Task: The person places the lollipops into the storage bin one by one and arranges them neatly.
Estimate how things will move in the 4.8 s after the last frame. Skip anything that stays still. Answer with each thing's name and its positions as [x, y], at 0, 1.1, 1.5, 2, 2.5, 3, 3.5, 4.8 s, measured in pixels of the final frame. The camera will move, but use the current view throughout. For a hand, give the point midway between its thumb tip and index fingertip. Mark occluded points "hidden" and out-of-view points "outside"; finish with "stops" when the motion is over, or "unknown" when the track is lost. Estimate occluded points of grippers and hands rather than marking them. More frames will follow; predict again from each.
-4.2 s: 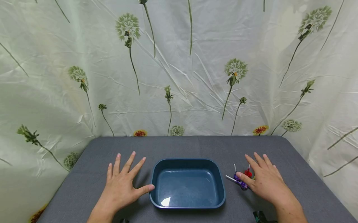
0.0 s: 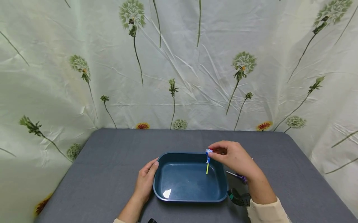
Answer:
blue lollipop with yellow stick: [209, 157] [172, 166] [167, 173] [164, 175] stops
right hand: [207, 153] [169, 163] [165, 170] [162, 173] [163, 174] [172, 160] [222, 151] [248, 168]

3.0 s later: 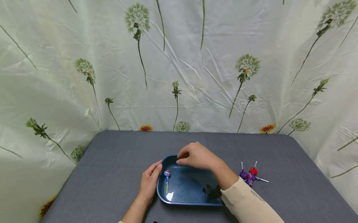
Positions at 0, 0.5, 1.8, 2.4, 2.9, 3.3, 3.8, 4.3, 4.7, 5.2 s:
red lollipop: [254, 170] hidden [251, 172] [251, 174] [254, 162] [230, 153] [197, 151] [181, 164] [178, 177] [176, 178]
right hand: [176, 163] [226, 153] [252, 171] [253, 173] [255, 160] [230, 150] [196, 149] [178, 163] [176, 176] [174, 178]

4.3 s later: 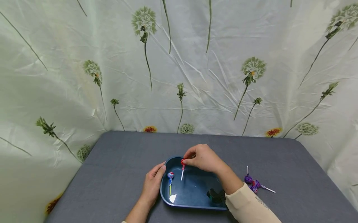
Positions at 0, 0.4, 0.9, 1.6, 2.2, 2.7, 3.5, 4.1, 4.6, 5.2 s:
red lollipop: [183, 165] [180, 178] [178, 179] stops
purple lollipop: [257, 184] [257, 184] [257, 184] [257, 184] [257, 184] [257, 184] [257, 184] [257, 183] [258, 184] [262, 178]
right hand: [181, 163] [178, 177] [176, 179] [176, 178] [180, 168] [215, 150] [256, 172] [253, 181] [255, 184] [259, 177]

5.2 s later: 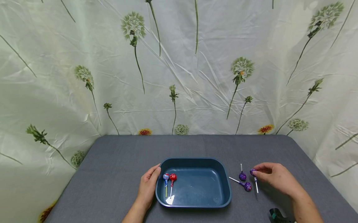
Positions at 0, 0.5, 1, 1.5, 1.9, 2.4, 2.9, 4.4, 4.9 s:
purple lollipop: [254, 175] [247, 163] [209, 149] [185, 159] [181, 171] [179, 179] stops
right hand: [252, 173] [244, 160] [207, 147] [183, 157] [178, 170] [178, 178] [177, 180] [233, 154] [245, 173]

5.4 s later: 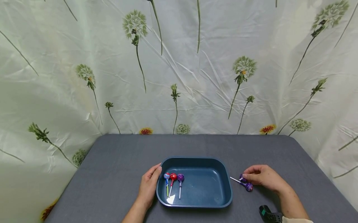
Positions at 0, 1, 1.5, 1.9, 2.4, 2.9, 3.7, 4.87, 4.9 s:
purple lollipop: [243, 178] [240, 171] [231, 163] [211, 156] [191, 160] [189, 173] [188, 180] stops
right hand: [242, 177] [240, 170] [230, 161] [211, 154] [189, 158] [186, 172] [186, 180] stops

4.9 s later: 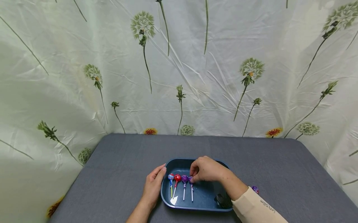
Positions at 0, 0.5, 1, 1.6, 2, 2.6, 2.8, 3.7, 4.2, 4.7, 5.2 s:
purple lollipop: [255, 189] [255, 189] [255, 189] [248, 188] [258, 193] [256, 192] [254, 186] [212, 158] [198, 168] [199, 181] [199, 182]
right hand: [189, 181] [195, 167] [238, 161] [252, 188] [251, 186] [251, 190] [250, 184] [211, 157] [196, 167] [198, 180] [198, 181]

